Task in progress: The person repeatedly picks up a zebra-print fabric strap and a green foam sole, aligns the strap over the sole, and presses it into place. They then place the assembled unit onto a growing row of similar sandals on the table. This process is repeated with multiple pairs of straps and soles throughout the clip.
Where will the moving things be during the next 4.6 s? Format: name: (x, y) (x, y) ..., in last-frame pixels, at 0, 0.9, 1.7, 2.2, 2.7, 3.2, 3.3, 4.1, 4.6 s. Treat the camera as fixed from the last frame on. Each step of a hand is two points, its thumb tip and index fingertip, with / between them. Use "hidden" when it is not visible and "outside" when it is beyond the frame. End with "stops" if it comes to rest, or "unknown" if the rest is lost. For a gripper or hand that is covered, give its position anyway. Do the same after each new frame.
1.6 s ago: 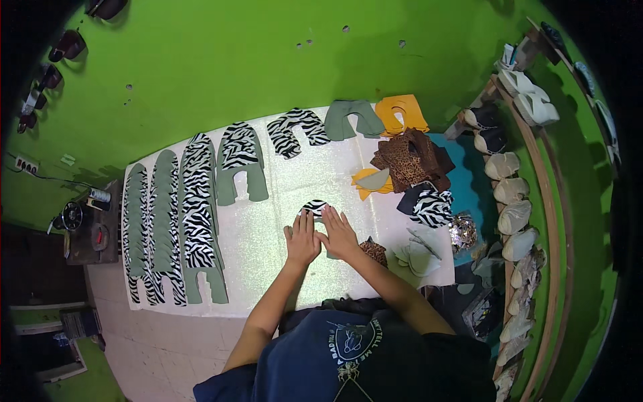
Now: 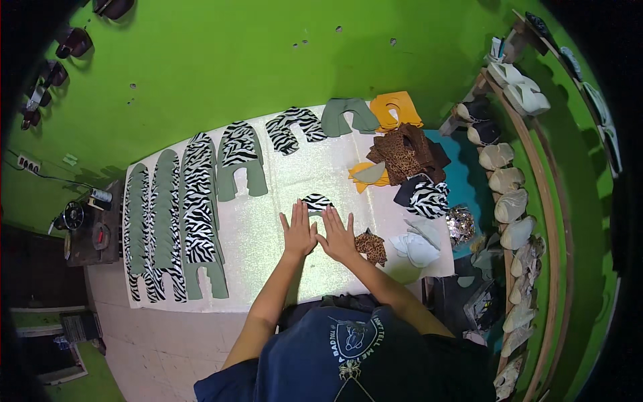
green U-shaped piece with zebra-print toe cap: (316, 211) (317, 213) (314, 212) (313, 211) (315, 211) (316, 213) (317, 214) (313, 226) (266, 220)
left hand: (314, 224)/(302, 204) (311, 237)/(304, 219) (306, 230)/(303, 212) (305, 225)/(302, 207) (308, 226)/(301, 207) (308, 224)/(301, 207) (306, 218)/(301, 205) (295, 228)/(292, 225) (253, 222)/(254, 220)
right hand: (316, 235)/(325, 211) (317, 243)/(327, 219) (312, 230)/(318, 206) (304, 222)/(310, 199) (315, 230)/(323, 207) (318, 236)/(327, 216) (325, 226)/(331, 210) (326, 225)/(328, 220) (285, 215)/(286, 214)

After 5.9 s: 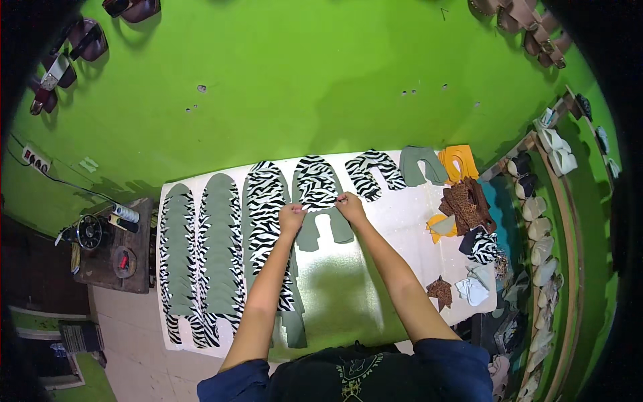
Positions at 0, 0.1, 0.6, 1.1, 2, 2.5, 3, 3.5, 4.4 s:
left hand: (306, 211)/(302, 208) (306, 211)/(301, 208) (306, 212)/(303, 209) (305, 211)/(304, 211) (310, 244)/(312, 235) (325, 253)/(316, 239) (393, 231)/(389, 220) (402, 183)/(405, 170) (414, 172)/(416, 168)
right hand: (334, 203)/(339, 199) (334, 204)/(339, 199) (337, 207)/(345, 201) (343, 234)/(353, 223) (343, 239)/(345, 229) (331, 255)/(339, 239) (398, 232)/(400, 220) (427, 191)/(424, 182) (434, 172)/(431, 166)

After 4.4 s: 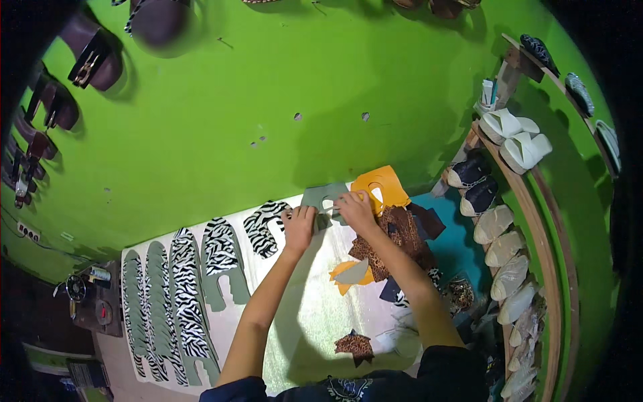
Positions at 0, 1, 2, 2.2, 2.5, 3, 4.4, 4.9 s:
green U-shaped piece: (325, 199) (305, 323) (301, 321) (301, 319) stops
left hand: (312, 217)/(313, 212) (295, 322)/(292, 325) (301, 331)/(296, 320) (302, 333)/(295, 320) (301, 330)/(295, 315) (310, 328)/(305, 312) (400, 289)/(396, 280) (401, 290)/(394, 286)
right hand: (342, 210)/(336, 203) (317, 321)/(320, 316) (310, 334)/(304, 322) (310, 332)/(304, 319) (308, 331)/(304, 315) (314, 328)/(312, 312) (411, 286)/(427, 275) (413, 293)/(421, 290)

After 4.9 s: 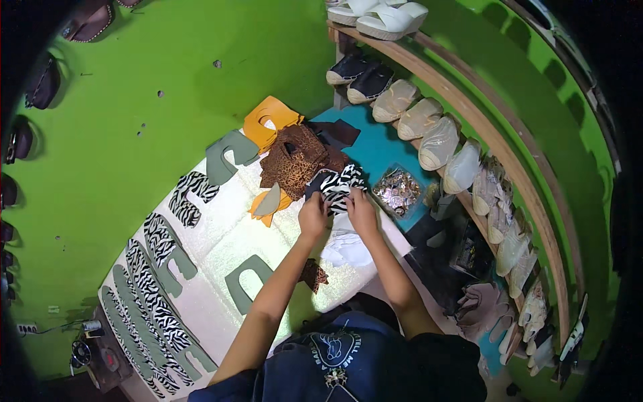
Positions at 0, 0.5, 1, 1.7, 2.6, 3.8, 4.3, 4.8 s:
zebra-print fabric toe cap: (339, 197) (334, 195) (268, 245) (239, 258) stops
left hand: (329, 202)/(321, 201) (326, 206)/(320, 205) (262, 249)/(261, 245) (233, 262)/(230, 260) (233, 263)/(230, 259) (233, 264)/(230, 261) (233, 265)/(229, 262) (258, 265)/(246, 252)
right hand: (344, 200)/(351, 194) (343, 215)/(351, 211) (290, 240)/(292, 236) (254, 252)/(256, 246) stops

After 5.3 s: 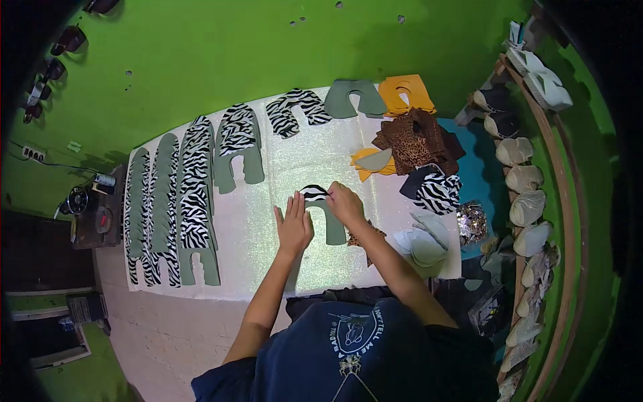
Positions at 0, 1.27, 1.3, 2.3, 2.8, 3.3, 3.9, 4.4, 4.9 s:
green U-shaped piece: (314, 203) (312, 203) (313, 203) (318, 204) (312, 203) (313, 203) (311, 205) (262, 210) (246, 171)
zebra-print fabric toe cap: (313, 193) (312, 193) (313, 193) (317, 193) (311, 193) (313, 194) (310, 193) (257, 198) (243, 160)
left hand: (305, 213)/(300, 195) (306, 216)/(299, 196) (307, 217)/(299, 196) (308, 218)/(294, 197) (304, 219)/(292, 198) (294, 204)/(288, 197) (292, 203)/(289, 204) (246, 208)/(245, 208) (235, 171)/(234, 173)
right hand: (330, 196)/(333, 192) (313, 216)/(323, 192) (313, 216)/(323, 192) (297, 218)/(305, 193) (311, 216)/(325, 193) (331, 202)/(333, 190) (328, 200)/(331, 198) (279, 198)/(281, 197) (262, 160)/(266, 158)

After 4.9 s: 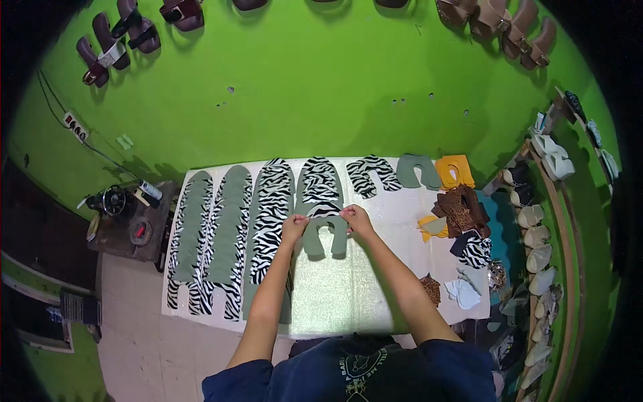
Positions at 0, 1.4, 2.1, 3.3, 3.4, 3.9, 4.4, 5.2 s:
left hand: (308, 218)/(304, 219) (306, 211)/(302, 212) (308, 219)/(310, 208) (397, 212)/(396, 211) (400, 208)/(400, 205) (399, 185)/(399, 179) (395, 184)/(398, 162) (397, 179)/(400, 166)
right hand: (338, 213)/(341, 212) (335, 208)/(341, 207) (328, 219)/(332, 206) (421, 221)/(420, 220) (425, 218)/(425, 216) (427, 206)/(425, 205) (418, 175)/(416, 167) (419, 174)/(419, 169)

